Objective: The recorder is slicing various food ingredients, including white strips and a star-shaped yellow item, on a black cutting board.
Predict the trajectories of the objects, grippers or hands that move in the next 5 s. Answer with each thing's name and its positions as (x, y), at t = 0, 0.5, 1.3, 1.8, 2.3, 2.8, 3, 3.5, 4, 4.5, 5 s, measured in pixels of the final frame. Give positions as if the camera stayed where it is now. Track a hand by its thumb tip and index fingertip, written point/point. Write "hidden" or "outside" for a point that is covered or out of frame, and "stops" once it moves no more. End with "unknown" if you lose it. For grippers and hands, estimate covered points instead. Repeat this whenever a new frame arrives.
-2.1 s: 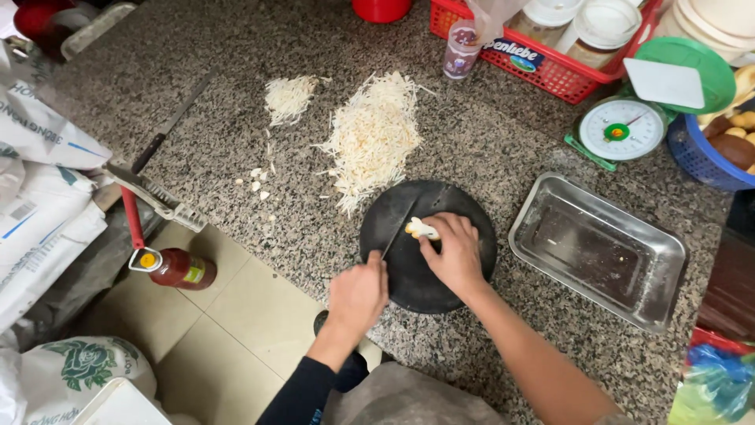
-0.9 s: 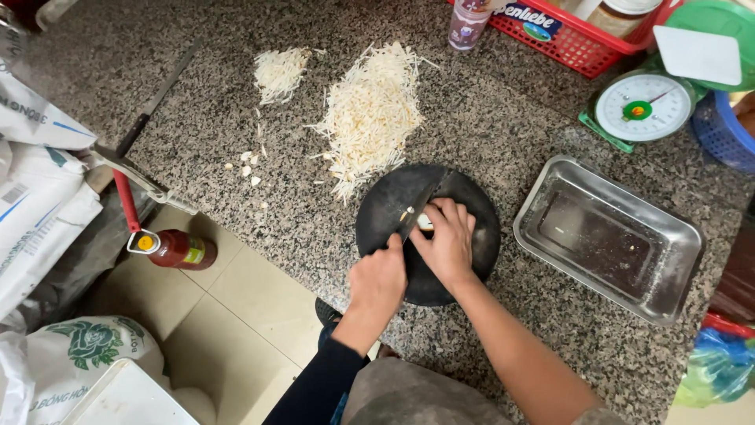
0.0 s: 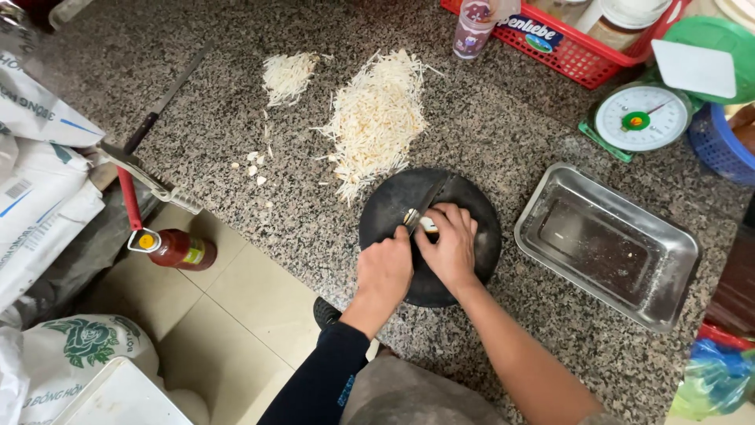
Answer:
cleaver with black handle: (422, 204) (418, 221) (421, 216) (418, 222) (427, 205) (418, 223) (429, 206) (420, 226) (429, 204) (430, 206) (411, 239)
left hand: (400, 252)/(398, 242) (392, 268)/(392, 262) (396, 266)/(396, 256) (393, 268)/(392, 262) (403, 258)/(400, 248) (394, 268)/(395, 263) (405, 260)/(402, 248) (395, 271)/(395, 262) (409, 260)/(403, 245) (407, 259)/(403, 248) (387, 287)/(386, 277)

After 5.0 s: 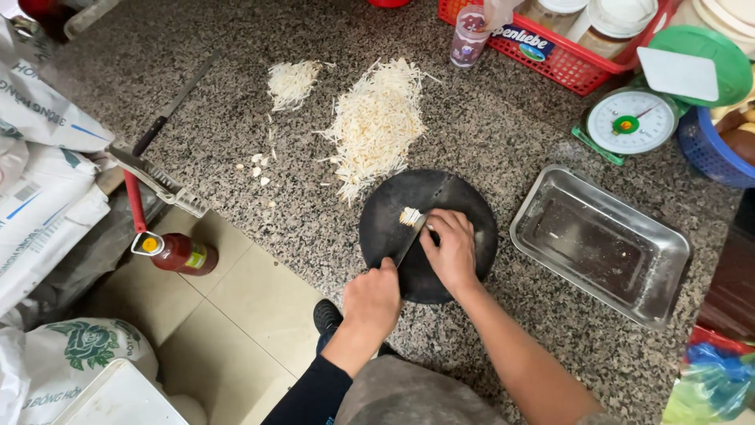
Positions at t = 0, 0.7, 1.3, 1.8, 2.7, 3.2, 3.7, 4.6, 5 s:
cleaver with black handle: (409, 237) (410, 232) (422, 221) (431, 206) (426, 218) (427, 209) (430, 213) (429, 218) (428, 209)
small white bread piece: (429, 227) (429, 226) (430, 226) (431, 224) (434, 225) (434, 226) (433, 225) (433, 225) (414, 215)
left hand: (387, 284)/(385, 275) (386, 282)/(384, 271) (397, 271)/(398, 259) (408, 251)/(407, 249) (401, 266)/(402, 258) (406, 257)/(404, 250) (407, 265)/(406, 253) (408, 266)/(406, 258) (407, 261)/(404, 251)

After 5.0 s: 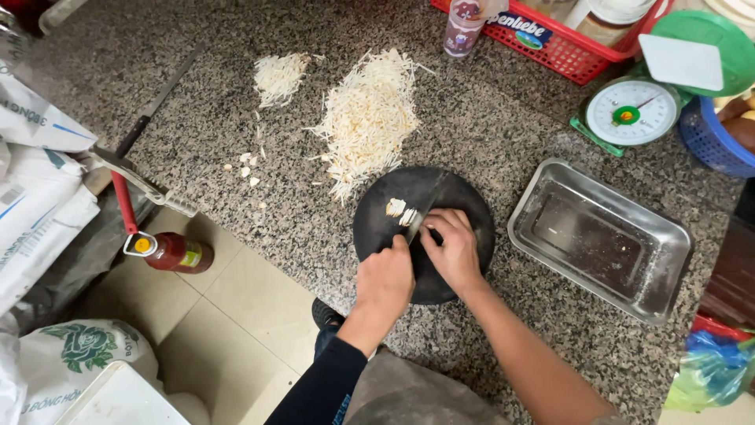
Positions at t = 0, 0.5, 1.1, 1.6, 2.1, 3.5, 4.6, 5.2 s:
cleaver with black handle: (422, 210) (425, 218) (421, 224) (426, 207) (423, 223) (424, 216) (424, 226) (425, 217)

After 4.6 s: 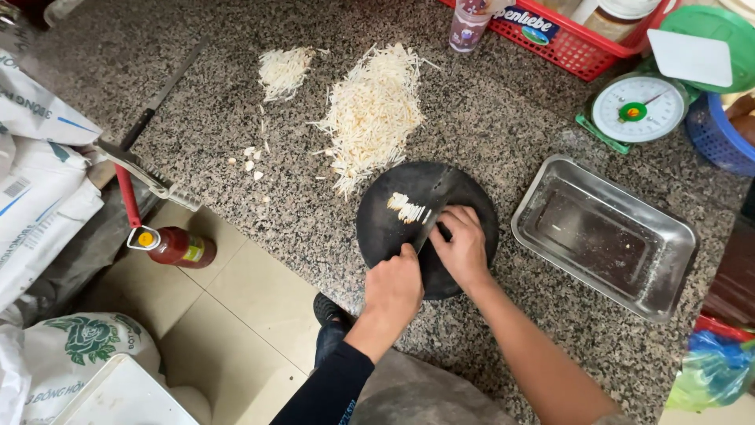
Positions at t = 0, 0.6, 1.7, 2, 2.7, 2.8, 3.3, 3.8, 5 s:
cleaver with black handle: (427, 221) (428, 211) (431, 217) (433, 218) (431, 221) (432, 218) (433, 213) (441, 208) (436, 221)
left hand: (408, 271)/(405, 262) (407, 260)/(404, 254) (410, 271)/(408, 260) (412, 273)/(408, 261) (414, 278)/(408, 264) (414, 274)/(409, 262) (413, 264)/(410, 257) (422, 264)/(417, 248) (414, 272)/(411, 263)

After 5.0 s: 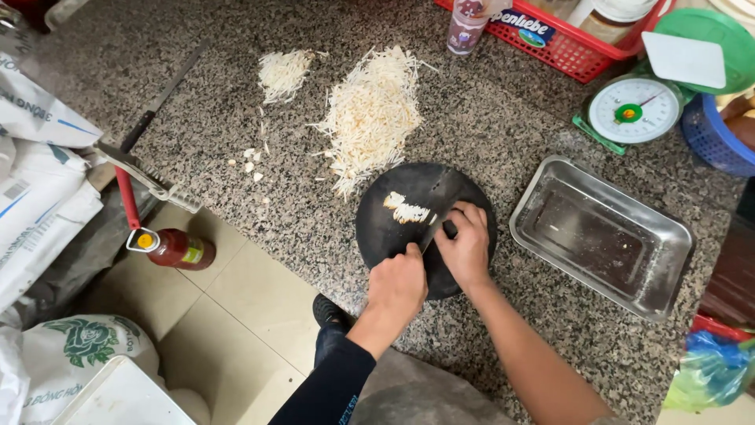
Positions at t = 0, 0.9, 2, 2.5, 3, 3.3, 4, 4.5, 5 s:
cleaver with black handle: (434, 221) (435, 222) (429, 260) (381, 199) (297, 143) (273, 168) (291, 175) stops
small white bread piece: (408, 210) (410, 210) (409, 215) (381, 187) hidden hidden hidden hidden hidden
left hand: (413, 271)/(410, 263) (415, 274)/(411, 261) (400, 295)/(412, 260) (352, 237)/(358, 208) (263, 182)/(266, 158) (260, 220)/(248, 183) (274, 196)/(256, 164) (557, 391)/(565, 337) (705, 421)/(709, 348)
right hand: (438, 226)/(445, 218) (439, 224)/(446, 218) (499, 208)/(481, 203) (480, 219)/(469, 214) (442, 191)/(436, 188) (386, 185)/(380, 178) (403, 199)/(408, 185) outside/(695, 420) outside

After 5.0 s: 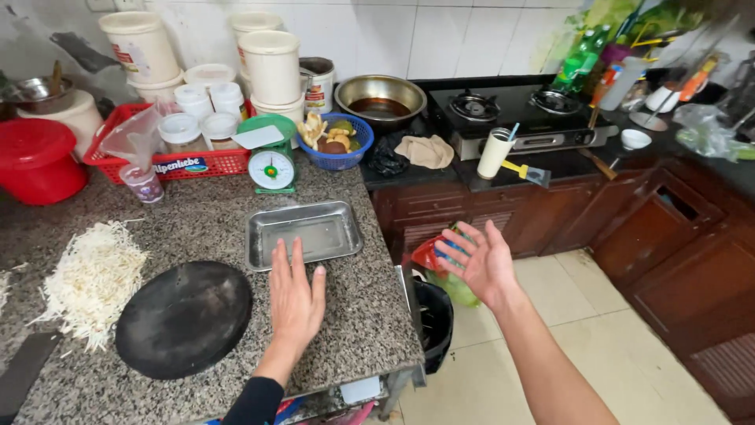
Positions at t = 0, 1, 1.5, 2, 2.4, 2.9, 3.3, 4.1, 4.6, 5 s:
cleaver with black handle: (24, 372) (24, 372) (24, 372) (24, 372) (24, 372) (24, 372) (24, 372) (24, 372) outside outside
star-shaped yellow bread: (311, 129) (311, 129) (311, 129) (310, 116) (322, 95) (360, 134) (296, 209) (160, 340) (118, 352) (101, 360)
left hand: (319, 267)/(293, 238) (347, 151)/(346, 136) (345, 134)/(340, 137) (309, 132)/(303, 106) (320, 114)/(312, 85) (369, 179)/(373, 154) (297, 224)/(271, 212) (137, 404)/(114, 397) outside outside
right hand: (491, 222)/(459, 223) (389, 128)/(383, 133) (387, 139)/(381, 145) (378, 143)/(371, 149) (376, 141)/(369, 148) (365, 133)/(359, 140) (308, 189)/(292, 200) (177, 360)/(173, 310) (134, 369)/(134, 329) (124, 362)/(125, 332)

